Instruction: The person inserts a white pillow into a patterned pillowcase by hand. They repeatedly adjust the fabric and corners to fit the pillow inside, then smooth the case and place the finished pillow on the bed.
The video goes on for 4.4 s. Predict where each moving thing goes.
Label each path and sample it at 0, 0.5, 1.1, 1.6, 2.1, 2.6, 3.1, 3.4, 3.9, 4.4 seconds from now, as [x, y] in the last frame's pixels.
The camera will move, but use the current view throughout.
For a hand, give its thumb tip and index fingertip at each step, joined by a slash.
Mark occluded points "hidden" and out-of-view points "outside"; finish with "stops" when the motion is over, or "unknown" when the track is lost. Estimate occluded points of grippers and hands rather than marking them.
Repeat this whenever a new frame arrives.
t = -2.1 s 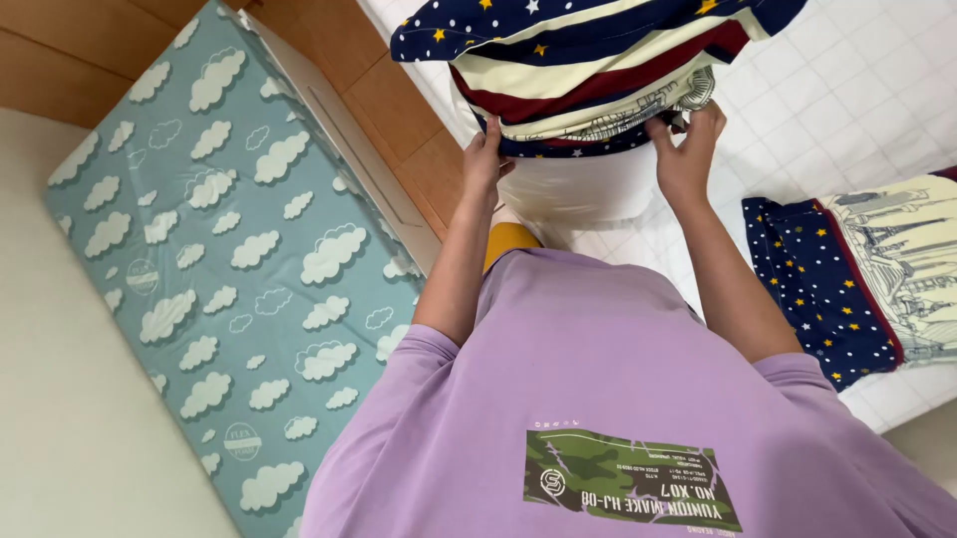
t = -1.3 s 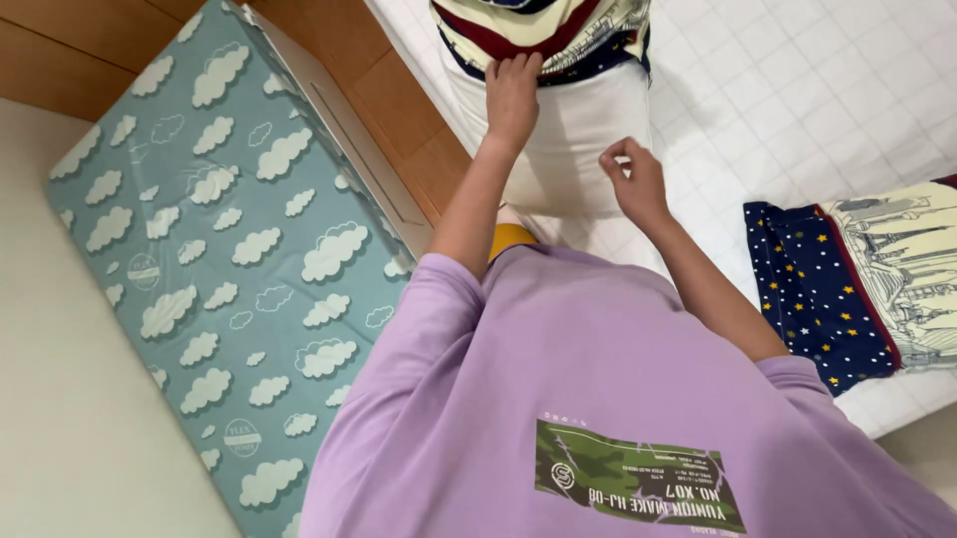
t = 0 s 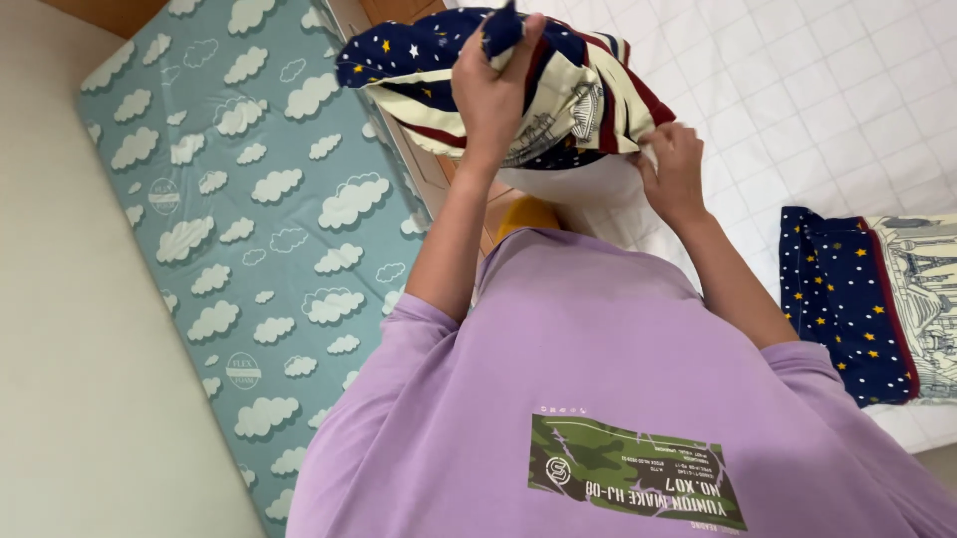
patterned pillowcase: [523, 90] [546, 81] [585, 148] [578, 138] [618, 155] [609, 119] [574, 94] [583, 24] [556, 62] [562, 67]
white pillow: [576, 182] [614, 177] [762, 133] [760, 162] [792, 219] [815, 124] [741, 45] [711, 10] [694, 18] [667, 27]
left hand: [536, 26]/[528, 25] [525, 21]/[547, 21] [521, 152]/[489, 142] [607, 149]/[612, 131] [649, 168]/[639, 161] [601, 92]/[627, 89] [576, 110]/[560, 81] [568, 74]/[569, 17] [564, 130]/[552, 102] [555, 113]/[543, 120]
right hand: [631, 163]/[642, 143] [681, 126]/[688, 113] [633, 176]/[628, 177] [641, 202]/[636, 202] [895, 251]/[918, 270] [785, 167]/[829, 168] [589, 130]/[582, 116] [592, 102]/[582, 86] [604, 87]/[619, 29] [596, 59]/outside

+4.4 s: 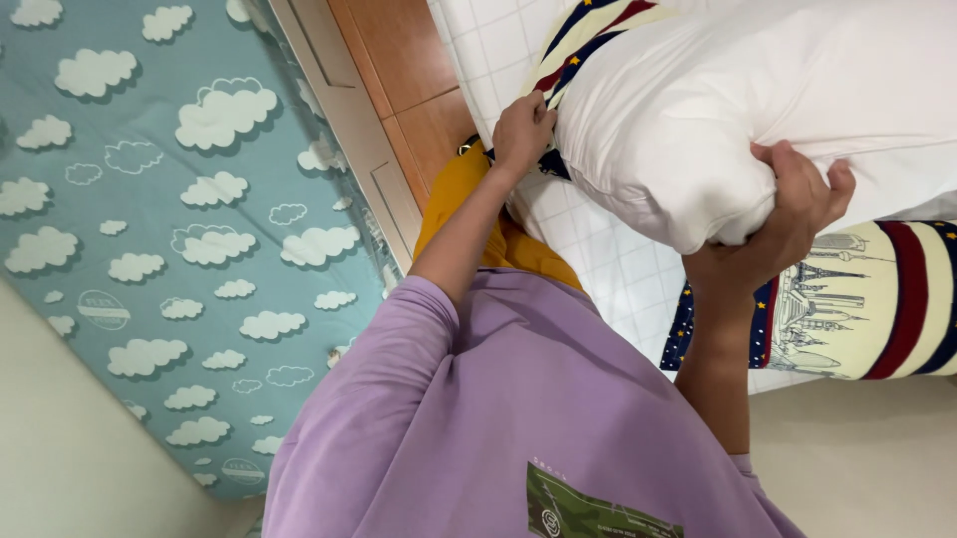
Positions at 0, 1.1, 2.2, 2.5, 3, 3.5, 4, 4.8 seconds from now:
patterned pillowcase: [576, 52] [563, 66] [459, 89] [525, 141] [542, 143] [572, 164] [588, 190] [595, 192]
white pillow: [740, 112] [711, 110] [745, 135] [696, 200] [748, 169] [761, 165] [769, 180] [840, 199]
left hand: [553, 113]/[537, 119] [536, 113]/[530, 115] [394, 102]/[374, 75] [428, 72]/[463, 93] [450, 68]/[501, 42] [546, 144]/[584, 134] [603, 246]/[562, 166] [585, 287]/[572, 273]
right hand: [663, 194]/[773, 155] [664, 168]/[737, 138] unknown

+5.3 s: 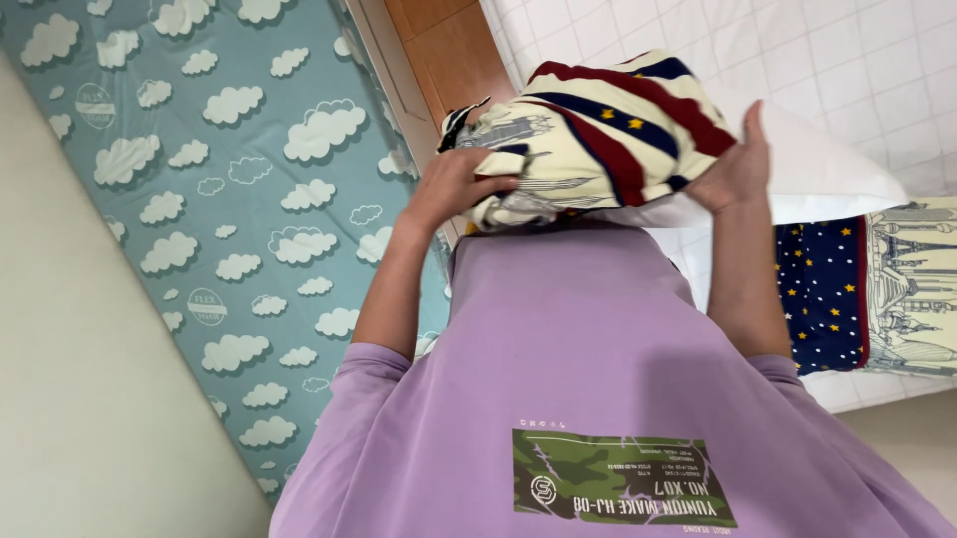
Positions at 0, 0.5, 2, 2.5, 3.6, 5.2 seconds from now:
patterned pillowcase: [598, 142] [565, 150] [567, 112] [541, 91] [700, 73] [598, 118]
white pillow: [800, 176] [758, 168] [731, 86] [726, 64] [711, 182] [781, 49]
left hand: [519, 186]/[507, 169] [558, 189]/[527, 151] [568, 201]/[559, 198] [531, 102]/[524, 110] [583, 164]/[574, 130] [638, 58]/[656, 35]
right hand: [764, 104]/[681, 100] [687, 140]/[632, 130] [704, 86]/[642, 90] [637, 1]/[591, 13] outside [701, 121]/[725, 106]

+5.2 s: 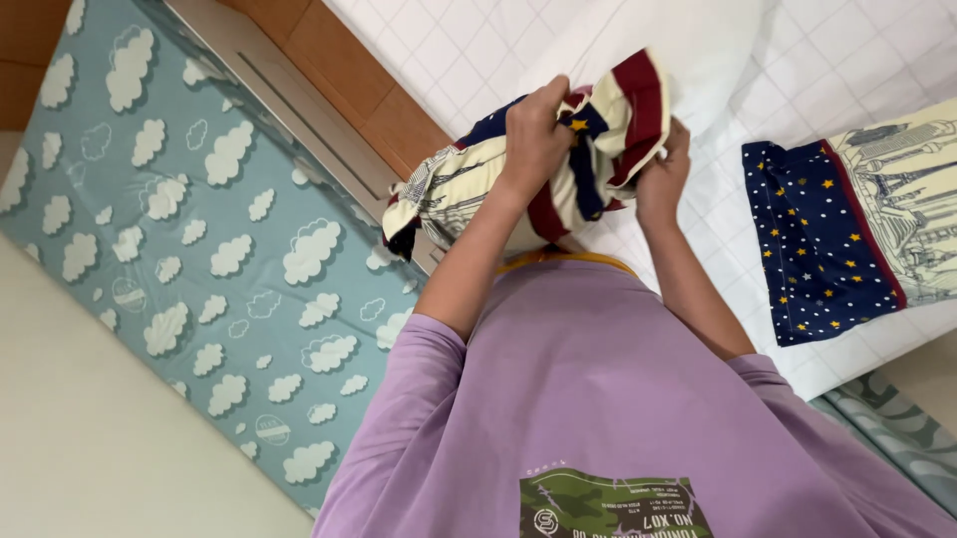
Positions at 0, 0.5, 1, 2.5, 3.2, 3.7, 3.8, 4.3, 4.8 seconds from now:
patterned pillowcase: [546, 172] [533, 251] [567, 314] [555, 210] [528, 218] [523, 206] [518, 221] [597, 236] [587, 244]
white pillow: [688, 60] [632, 107] [611, 161] [586, 106] [559, 113] [537, 120] [543, 124] [567, 149] [552, 171]
left hand: [557, 115]/[563, 93] [584, 231]/[557, 235] [527, 307]/[540, 280] [549, 207]/[548, 201] [510, 189]/[506, 155] [489, 179]/[481, 150] [485, 193]/[477, 165] [499, 224]/[500, 211] [506, 230]/[500, 205]
right hand: [646, 139]/[665, 118] [811, 10]/outside unknown

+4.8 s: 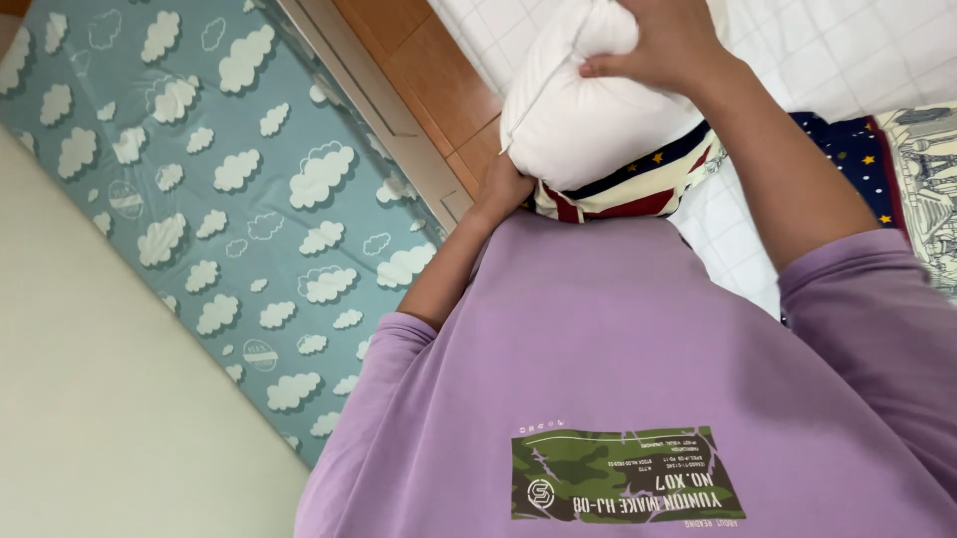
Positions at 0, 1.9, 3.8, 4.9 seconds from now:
patterned pillowcase: [628, 187] [640, 144] [629, 91] [633, 96]
white pillow: [598, 102] [573, 76] hidden hidden
left hand: [540, 166]/[535, 138] [599, 186]/[589, 166] outside [546, 97]/[522, 94]

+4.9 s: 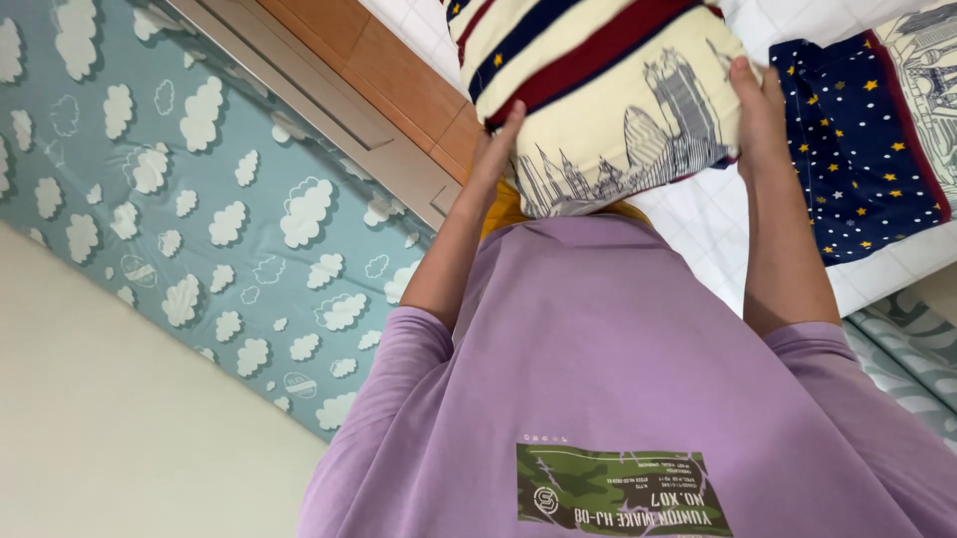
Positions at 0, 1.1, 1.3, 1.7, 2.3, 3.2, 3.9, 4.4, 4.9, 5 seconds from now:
patterned pillowcase: [606, 97] [606, 50] [592, 61] [569, 71] [552, 83] outside outside outside outside outside
white pillow: hidden hidden hidden hidden hidden [540, 99] [595, 32] [565, 107] stops
left hand: [519, 108]/[495, 104] [480, 40]/[480, 37] [485, 52]/[487, 53] [488, 96]/[476, 103] [456, 112]/[466, 109] [361, 21]/outside [436, 8]/outside outside [521, 55]/[504, 38] [514, 52]/[501, 44]
right hand: [739, 59]/[740, 64] [598, 80]/[602, 73] [612, 20]/[621, 25] [562, 12]/[571, 14] [622, 154]/[640, 122] outside outside [649, 2]/outside outside outside

